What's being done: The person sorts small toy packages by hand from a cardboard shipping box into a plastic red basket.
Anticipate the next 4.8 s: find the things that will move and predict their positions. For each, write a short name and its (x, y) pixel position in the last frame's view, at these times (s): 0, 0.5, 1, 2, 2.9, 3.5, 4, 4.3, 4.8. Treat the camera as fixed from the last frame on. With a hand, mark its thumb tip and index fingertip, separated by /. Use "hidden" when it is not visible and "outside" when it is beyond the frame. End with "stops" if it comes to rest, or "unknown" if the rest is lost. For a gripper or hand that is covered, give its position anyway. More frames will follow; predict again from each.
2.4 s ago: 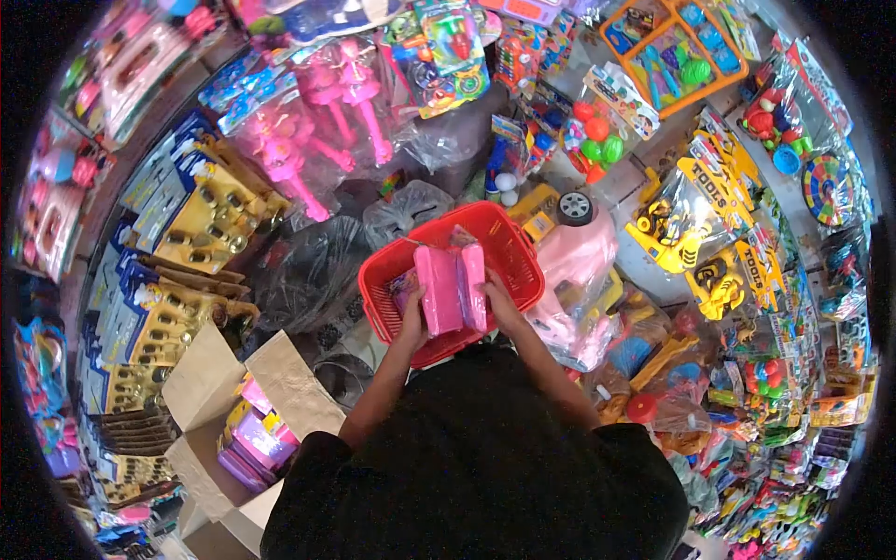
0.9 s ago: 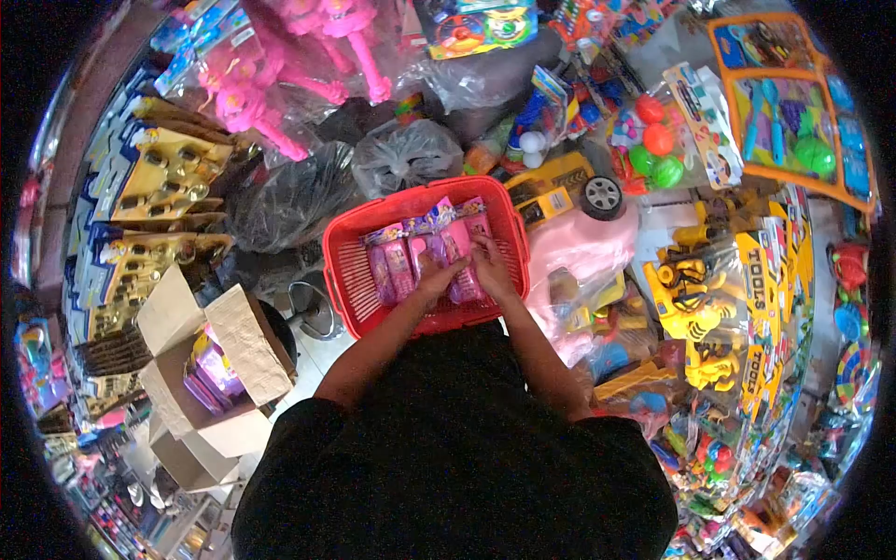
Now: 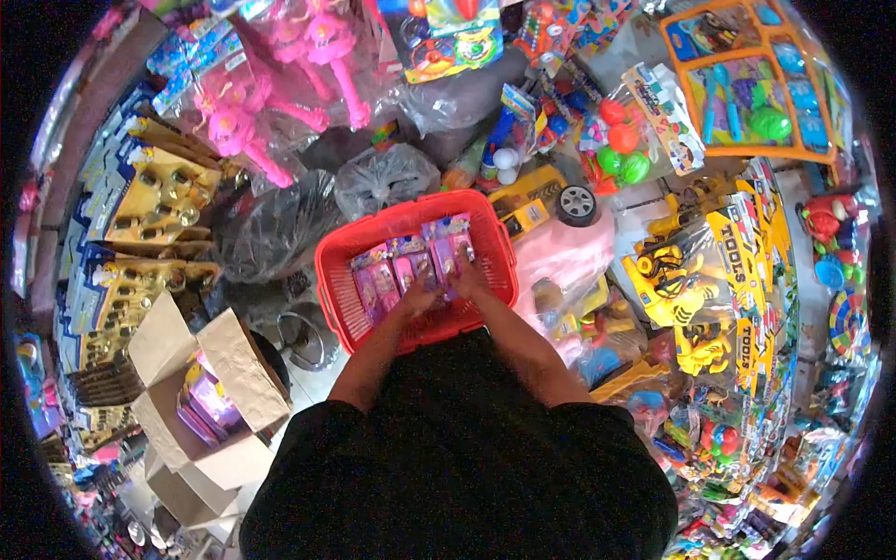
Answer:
pink pencil case packet: (414, 270) (409, 278) (404, 296) stops
left hand: (447, 291)/(431, 265) (419, 302)/(420, 292) (354, 368)/(372, 369) (372, 479)/(366, 476) (314, 487)/(316, 481) (215, 501)/(219, 500) (182, 457)/(180, 454) (179, 451)/(179, 449) (173, 447)/(170, 444)
right hand: (449, 275)/(466, 243) (436, 279)/(450, 251) (404, 377)/(404, 366) (442, 463)/(443, 458) (376, 456)/(378, 448) (228, 500)/(233, 499) (202, 437)/(203, 417) (207, 433)/(207, 416) (194, 430)/(195, 421)

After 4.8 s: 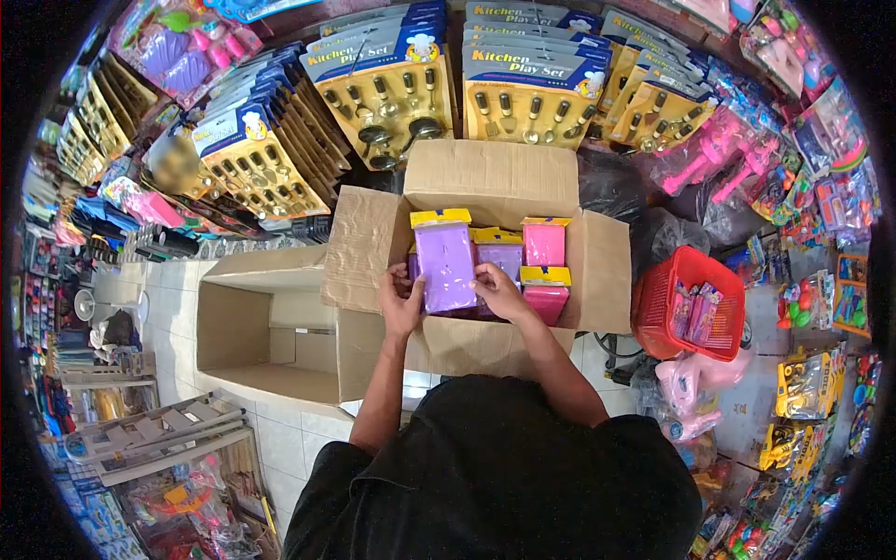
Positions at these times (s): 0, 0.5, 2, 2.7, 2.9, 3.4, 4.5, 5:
purple packet with yellow header: (445, 262) (430, 276) (416, 301) (517, 391) (547, 399) (660, 407) (672, 259) (667, 281)
purple packet with yellow header: (501, 260) (499, 271) (496, 279) (568, 403) (598, 413) (695, 427) (709, 304) (655, 301)
left hand: (418, 276)/(410, 269) (418, 280)/(424, 274) (397, 323)/(411, 306) (482, 386)/(509, 389) (521, 395)/(545, 399) (661, 401)/(671, 406) (674, 249)/(687, 249) (675, 268)/(682, 266)
right hand: (469, 284)/(473, 276) (483, 271)/(501, 256) (517, 278)/(528, 253) (556, 419)/(601, 388) (596, 424)/(628, 391) (705, 436)/(706, 416) (713, 312)/(714, 306) (662, 308)/(662, 302)

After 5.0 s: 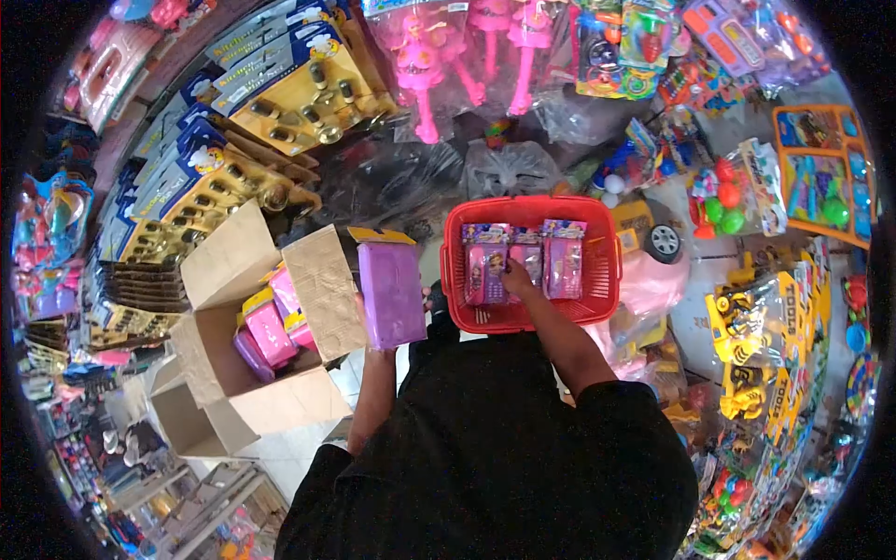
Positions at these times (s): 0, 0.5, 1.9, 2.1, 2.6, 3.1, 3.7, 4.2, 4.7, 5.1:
purple packet with yellow header: (391, 291) (491, 277) (527, 271) stops
left hand: (351, 296)/(403, 266) (484, 270)/(481, 254) (513, 303)/(510, 262) (513, 299)/(510, 259) (515, 306)/(510, 294) (450, 375)/(444, 375) (411, 441)/(416, 435) (374, 461)/(378, 457) (225, 412)/(225, 405) (223, 377)/(224, 374)
right hand: (498, 271)/(501, 260) (510, 270)/(512, 263) (532, 302)/(538, 269) (533, 298)/(539, 270) (526, 327)/(526, 324) (498, 359)/(496, 347) (454, 387)/(461, 382) (372, 432)/(372, 422) (251, 411)/(251, 404) (240, 357)/(245, 343)

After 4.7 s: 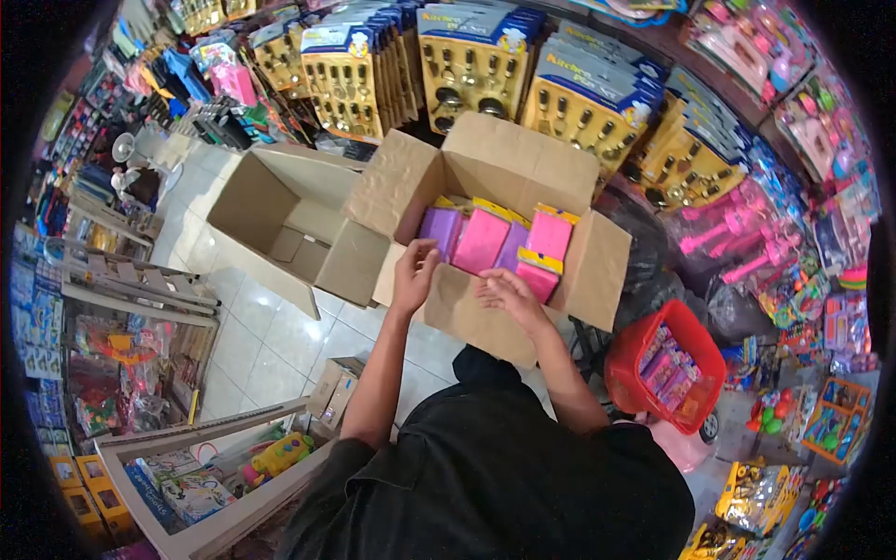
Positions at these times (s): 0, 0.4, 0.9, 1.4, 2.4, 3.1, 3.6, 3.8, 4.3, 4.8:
purple pencil case packet: (440, 230) (440, 231) (438, 232) (455, 229) (425, 210) (446, 215) (516, 313) (533, 397) (569, 437) (648, 396)
pink pencil case packet with yellow header: (482, 239) (482, 239) (482, 239) (482, 239) (485, 232) (510, 248) (556, 366) (562, 439) (578, 465) (657, 431)
left hand: (435, 252)/(436, 245) (437, 223)/(434, 222) (433, 212)/(434, 214) (432, 212)/(435, 202) (420, 199)/(423, 199) (434, 202)/(439, 197) (501, 316)/(509, 299) (533, 397)/(538, 386) (575, 450)/(578, 428) (653, 404)/(652, 383)
right hand: (491, 281)/(484, 276) (448, 228)/(460, 223) (439, 241)/(456, 231) (456, 220)/(476, 219) (457, 245)/(500, 231) (514, 253)/(532, 242) (573, 379)/(589, 364) (580, 451)/(592, 436) (593, 478)/(598, 466) (653, 437)/(676, 433)

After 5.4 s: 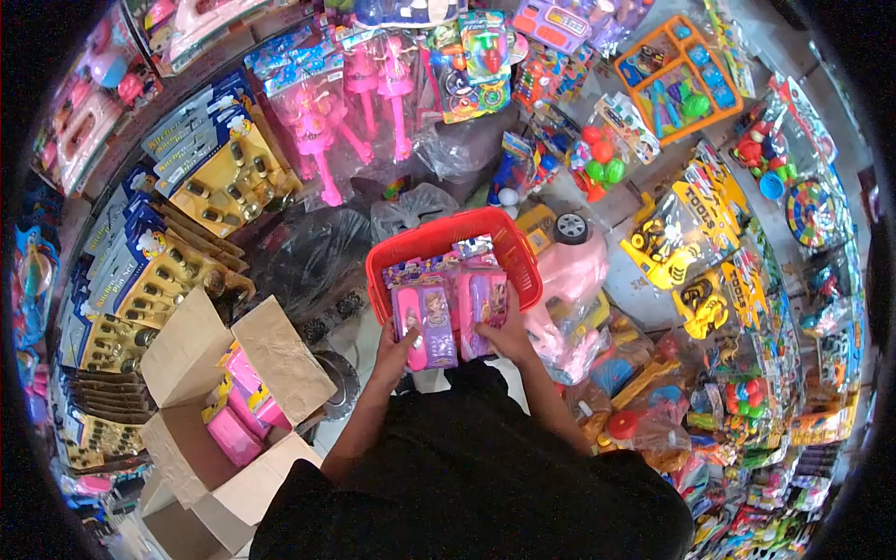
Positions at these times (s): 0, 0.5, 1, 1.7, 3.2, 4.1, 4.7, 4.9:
purple pencil case packet: (424, 322) (439, 285) (415, 295) (414, 304) stops
pink pencil case packet with yellow header: (483, 311) (483, 272) stops
pink packet with yellow header: (267, 407) (267, 407) (267, 407) (267, 407) (267, 407) (267, 417) (249, 429) (231, 432)
left hand: (416, 325)/(408, 313) (432, 285)/(425, 279) (456, 301)/(432, 291) (432, 354)/(441, 366) (353, 520)/(355, 512) (235, 452)/(233, 452) (235, 444)/(221, 431) (228, 448)/(215, 428)
right hand: (476, 328)/(507, 282) (476, 274)/(496, 247) (489, 285)/(497, 262) (476, 361)/(466, 368) (344, 530)/(342, 527) (260, 422)/(257, 391) (241, 427)/(235, 407) (222, 426)/(214, 406)

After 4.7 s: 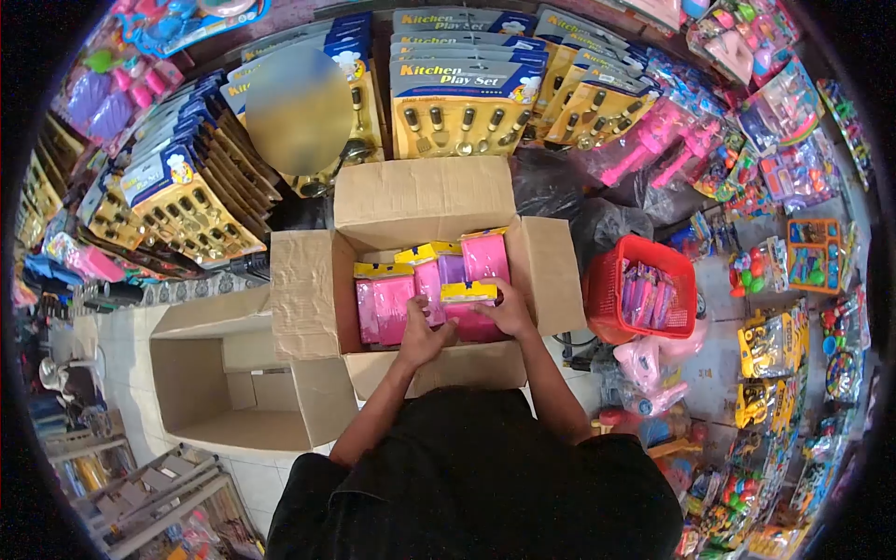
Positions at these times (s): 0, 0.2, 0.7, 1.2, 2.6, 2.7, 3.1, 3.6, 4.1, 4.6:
pink packet with yellow header: (472, 314) (460, 307) (412, 289) (414, 293) (643, 421) (645, 413) (642, 331) (630, 290) (639, 277) (662, 273)
pink packet with yellow header: (484, 256) (484, 256) (485, 261) (486, 278) (648, 441) (652, 433) (673, 367) (649, 290) (634, 289) (647, 291)
left hand: (453, 321)/(427, 300) (454, 322)/(432, 293) (409, 300)/(399, 291) (407, 307)/(395, 295) (644, 428)/(641, 412) (649, 419)/(645, 403) (646, 334)/(641, 326) (632, 290)/(625, 282) (636, 286)/(630, 270) (659, 286)/(660, 271)
right hand: (476, 308)/(482, 285) (476, 295)/(480, 272) (466, 283)/(507, 260) (462, 296)/(510, 271) (642, 450)/(657, 428) (648, 441)/(660, 420) (677, 377)/(674, 364) (653, 294)/(650, 293) (647, 294)/(646, 287) (655, 291)/(645, 284)

